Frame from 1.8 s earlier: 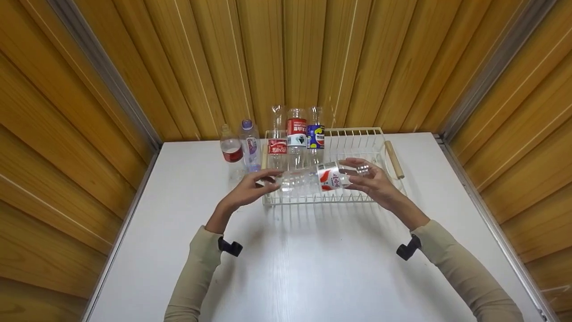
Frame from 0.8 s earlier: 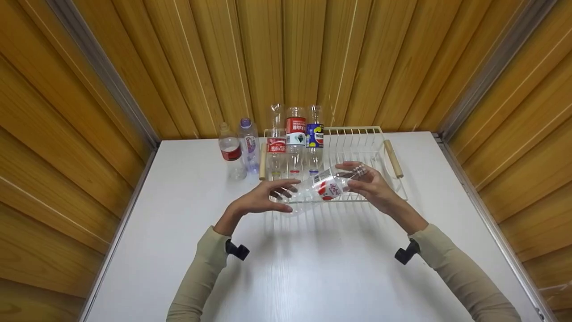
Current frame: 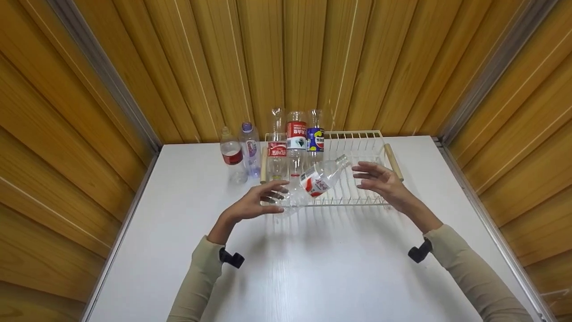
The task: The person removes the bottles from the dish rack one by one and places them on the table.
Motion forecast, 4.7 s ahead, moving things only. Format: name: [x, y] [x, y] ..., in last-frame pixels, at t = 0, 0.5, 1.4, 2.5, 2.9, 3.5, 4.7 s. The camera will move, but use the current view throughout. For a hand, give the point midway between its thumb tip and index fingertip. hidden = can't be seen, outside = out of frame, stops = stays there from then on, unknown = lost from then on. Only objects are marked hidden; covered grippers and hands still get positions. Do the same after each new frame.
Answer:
clear bottle with white and red label: [313, 184] [282, 172] [227, 173] [215, 176] [214, 173] [214, 165] [213, 163]
left hand: [291, 199] [264, 194] [238, 196] [222, 193] [222, 189] [219, 184] [216, 195]
right hand: [365, 176] [393, 168] [406, 169] stops

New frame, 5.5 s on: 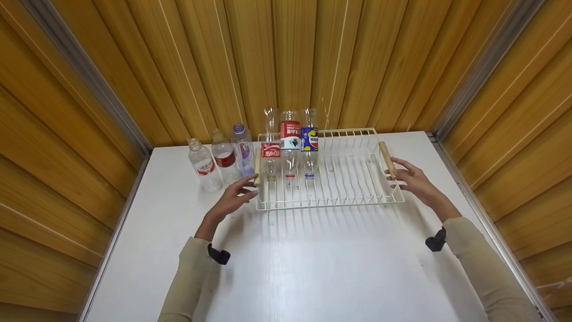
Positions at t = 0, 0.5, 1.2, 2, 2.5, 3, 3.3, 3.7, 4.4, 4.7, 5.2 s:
Pepsi bottle with blue and yellow label: [309, 142] [309, 142] [309, 142] [309, 142] [310, 142] [310, 141] [310, 141] [310, 140] [315, 139] [318, 139] [322, 141]
right hand: [397, 167] [401, 163] [361, 145] [320, 156] [315, 157] [318, 158] [319, 158] [316, 161] [323, 158] [325, 159] [333, 162]

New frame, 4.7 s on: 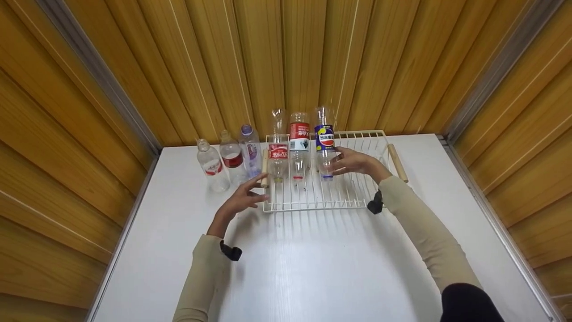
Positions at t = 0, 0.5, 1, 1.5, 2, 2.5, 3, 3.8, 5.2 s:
Pepsi bottle with blue and yellow label: [325, 141] [330, 143] [335, 143] [332, 147] [324, 154] [319, 159] [320, 161] [318, 186] [319, 201]
left hand: [272, 188] [272, 188] [272, 189] [272, 188] [272, 188] [271, 188] [272, 188] [273, 188] [298, 208]
right hand: [332, 161] [340, 166] [342, 168] [343, 173] [342, 174] [344, 176] [346, 177] [352, 181] [352, 193]

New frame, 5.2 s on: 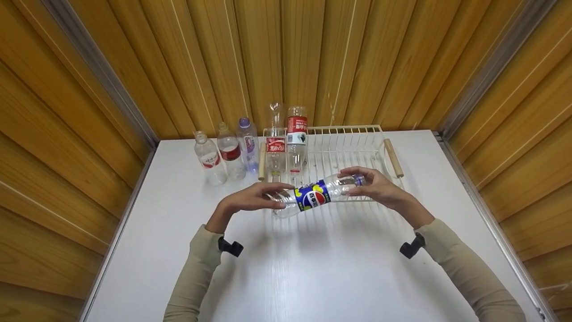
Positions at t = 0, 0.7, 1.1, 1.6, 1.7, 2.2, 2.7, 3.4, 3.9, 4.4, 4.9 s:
Pepsi bottle with blue and yellow label: [316, 194] [315, 197] [298, 190] [266, 185] [259, 183] [231, 179] [214, 178] [199, 187] [195, 186] [191, 173] [191, 166]
left hand: [295, 201] [298, 206] [284, 204] [256, 204] [254, 203] [237, 200] [224, 197] [209, 202] [204, 200] [200, 190] [200, 185]
right hand: [348, 187] [351, 184] [369, 177] [401, 166] [404, 165] [407, 166] [404, 169] stops

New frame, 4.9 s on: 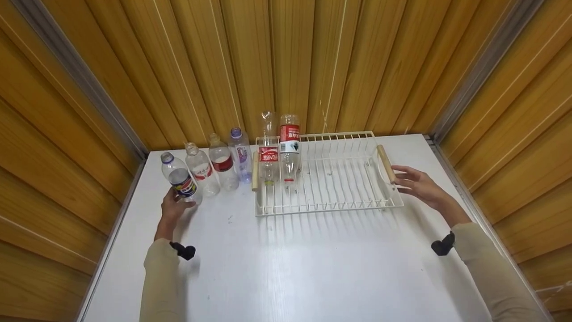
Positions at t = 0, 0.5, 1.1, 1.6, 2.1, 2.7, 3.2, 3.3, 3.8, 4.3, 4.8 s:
left hand: [192, 197] [191, 194] [182, 199] [219, 205] [260, 189] [266, 190] stops
right hand: [399, 177] [398, 177] [399, 177] [398, 177] [399, 177] [399, 176] [390, 155] [381, 153] [325, 155] [310, 156] [302, 160]

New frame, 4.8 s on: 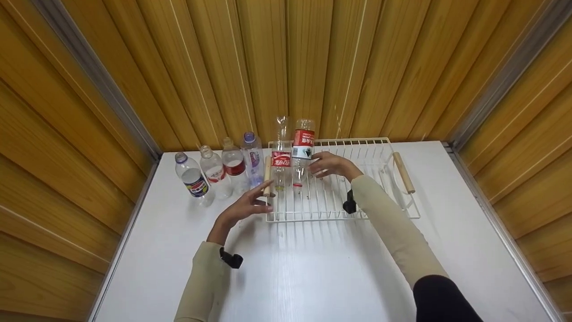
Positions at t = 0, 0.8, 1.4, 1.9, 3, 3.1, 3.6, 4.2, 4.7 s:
water bottle with red label and green mountain logo: [303, 153] [301, 152] [306, 149] [319, 152] [331, 173] [330, 175] [327, 194] [329, 198] [326, 201]
left hand: [278, 197] [277, 197] [279, 196] [278, 196] [278, 197] [277, 196] [277, 196] [271, 193] [289, 203]
right hand: [315, 166] [305, 168] [311, 165] [326, 167] [352, 186] [352, 187] [353, 193] [356, 195] [355, 198]

